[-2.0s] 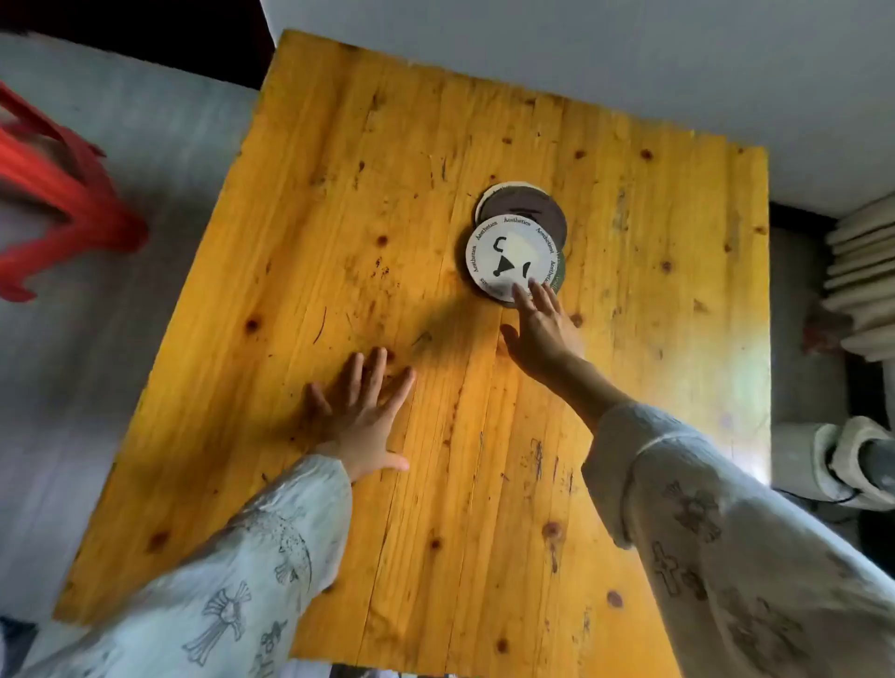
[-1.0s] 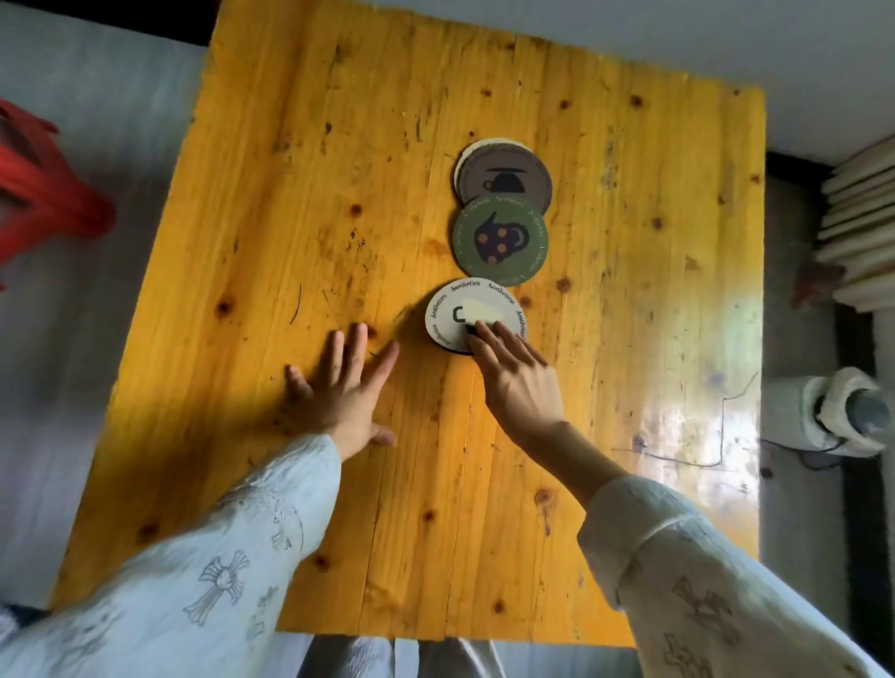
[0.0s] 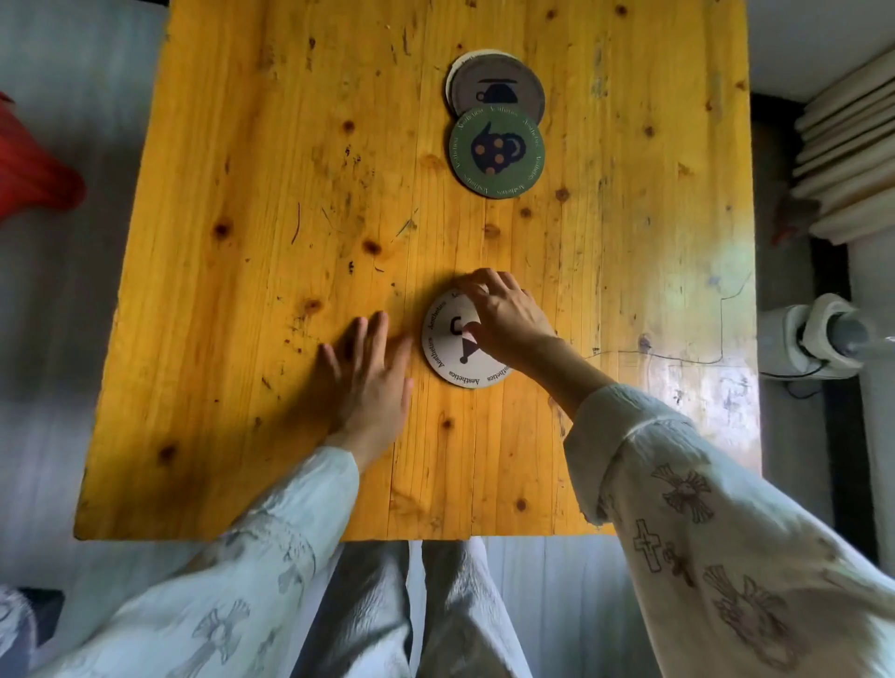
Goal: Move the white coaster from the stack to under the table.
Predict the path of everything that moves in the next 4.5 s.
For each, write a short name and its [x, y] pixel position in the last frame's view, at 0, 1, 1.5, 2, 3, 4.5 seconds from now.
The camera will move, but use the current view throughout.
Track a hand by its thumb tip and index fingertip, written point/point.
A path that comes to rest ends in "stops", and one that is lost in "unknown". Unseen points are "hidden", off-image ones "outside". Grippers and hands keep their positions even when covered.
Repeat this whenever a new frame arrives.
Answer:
white coaster with kettle print: [468, 337] [470, 407] [466, 447] [470, 468] [470, 481] [471, 482]
left hand: [410, 371]/[411, 324] [449, 467]/[419, 387] [422, 476]/[432, 397] [428, 500]/[437, 419] [431, 508]/[435, 430] outside
right hand: [463, 336]/[462, 278] [502, 378]/[497, 355] [515, 433]/[511, 421] [523, 447]/[518, 442] [531, 460]/[527, 455] outside

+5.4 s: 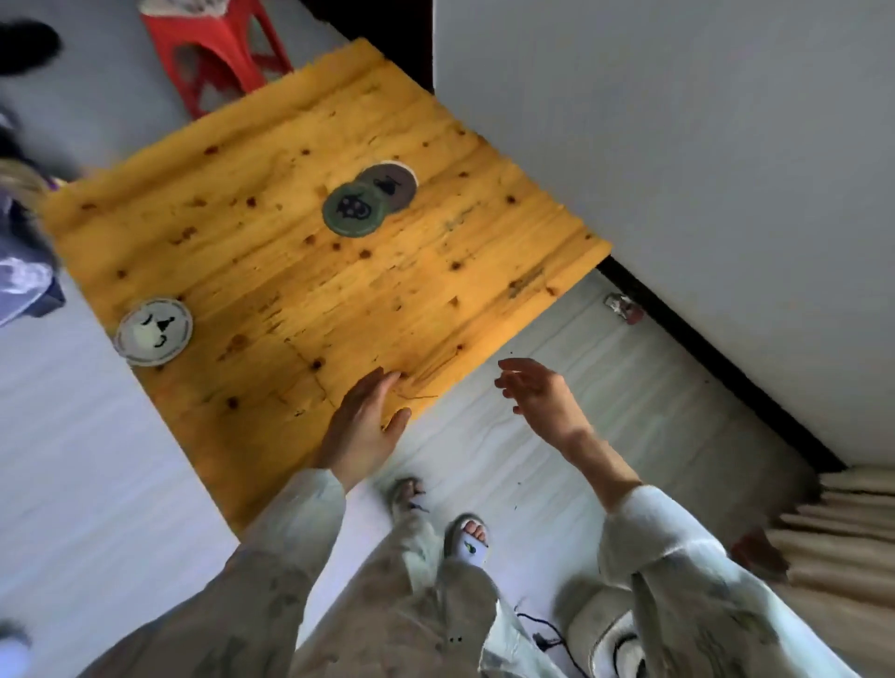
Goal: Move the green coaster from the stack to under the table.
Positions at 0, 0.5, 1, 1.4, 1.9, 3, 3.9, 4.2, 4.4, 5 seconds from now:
green coaster with dotted teapot: [355, 208] [355, 208] [354, 208] [349, 207] [387, 303] [400, 340] [415, 362] stops
left hand: [407, 408]/[398, 372] [350, 325]/[321, 296] [351, 335]/[302, 276] [349, 340]/[300, 279] [347, 338]/[303, 277] [375, 350]/[367, 334] [391, 376]/[380, 359] [387, 375]/[381, 360] [379, 367]/[376, 355] [367, 274]/[356, 247]
right hand: [505, 374]/[497, 367] [394, 272]/[392, 265] [355, 240]/[348, 210] [354, 223]/[352, 224] [432, 310]/[404, 312] [412, 290]/[418, 316] [426, 323]/[426, 339] [429, 322]/[427, 335] [429, 317]/[426, 327] [420, 230]/[422, 231]

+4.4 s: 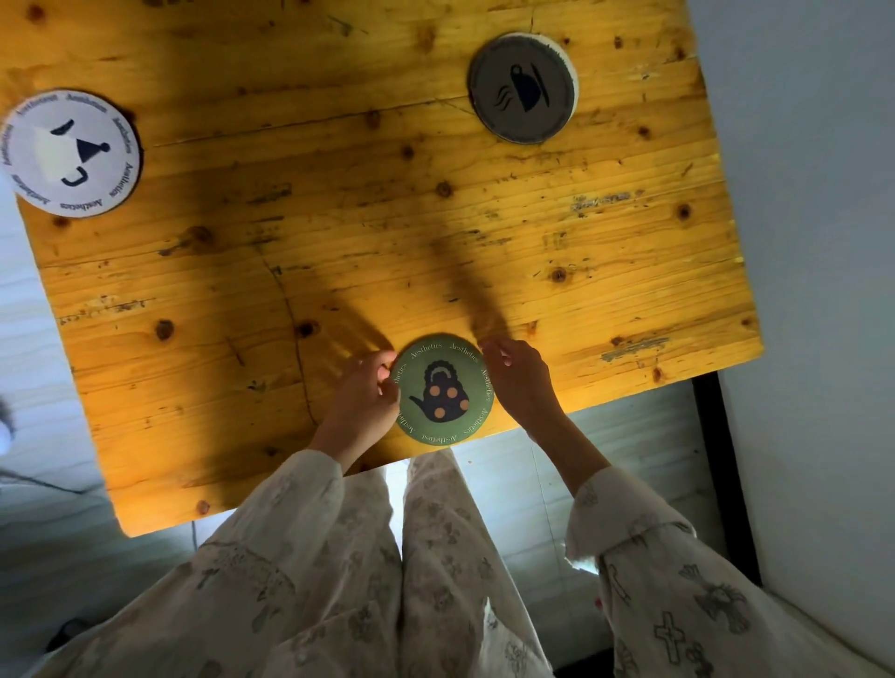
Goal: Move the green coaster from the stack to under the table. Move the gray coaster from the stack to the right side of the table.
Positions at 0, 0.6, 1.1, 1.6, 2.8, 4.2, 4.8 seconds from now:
gray coaster with coffee cup print: [520, 88] [520, 88] [523, 89] [537, 63] [638, 80] [657, 64] [655, 62]
left hand: [391, 377]/[393, 350] [434, 224]/[436, 170] [461, 224]/[449, 98] [463, 217]/[453, 99] [619, 126]/[615, 46] [624, 105]/[631, 25] [597, 116]/[592, 48]
right hand: [490, 341]/[476, 344] [544, 199]/[542, 196] [508, 143]/[512, 85] [558, 124]/[551, 112] [648, 111]/[676, 66] [688, 104]/[687, 80] [645, 134]/[656, 97]

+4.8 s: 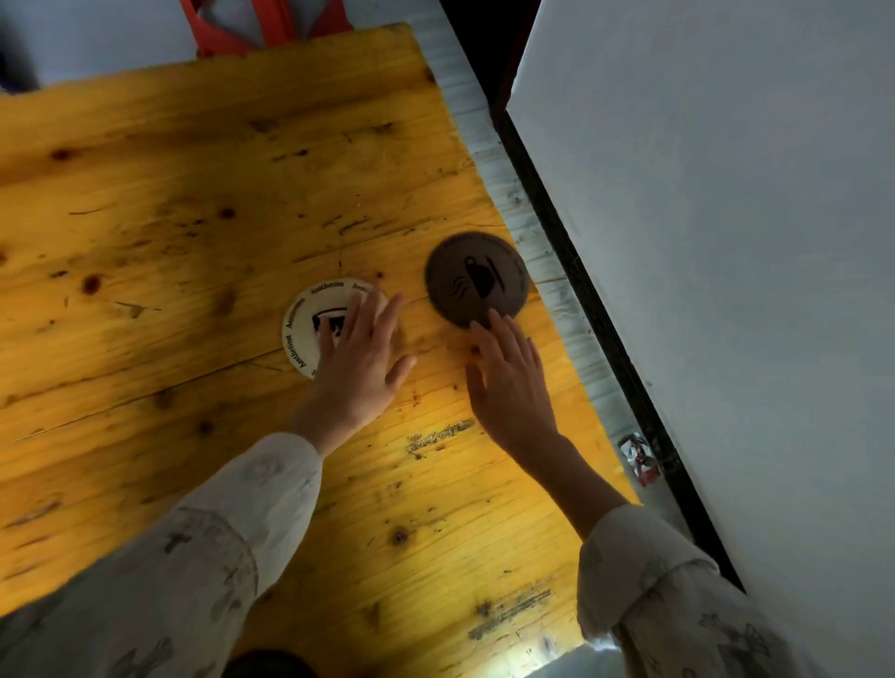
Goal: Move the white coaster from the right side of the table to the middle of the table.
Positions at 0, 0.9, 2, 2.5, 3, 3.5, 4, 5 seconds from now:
cream coaster with mug print: [336, 328] [336, 328] [336, 328] [336, 328] [336, 328] [336, 328] [336, 328] [353, 339]
left hand: [416, 350]/[396, 287] outside outside outside outside outside outside [205, 161]/[277, 144]
right hand: [469, 362]/[476, 319] outside outside outside outside outside outside/[43, 57] [363, 297]/[409, 329]

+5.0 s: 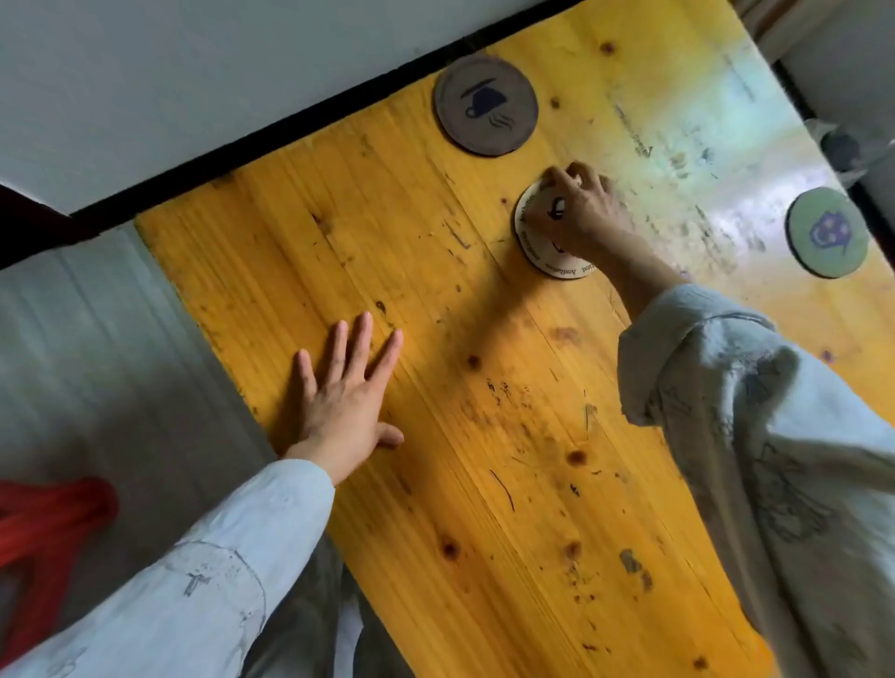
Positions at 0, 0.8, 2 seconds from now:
cream coaster with mug print: [561, 226] [460, 448] [388, 481]
left hand: [404, 424]/[395, 325] [407, 430]/[399, 327] [322, 446]/[357, 415]
right hand: [529, 216]/[549, 171] [500, 440]/[527, 442] [437, 490]/[446, 478]

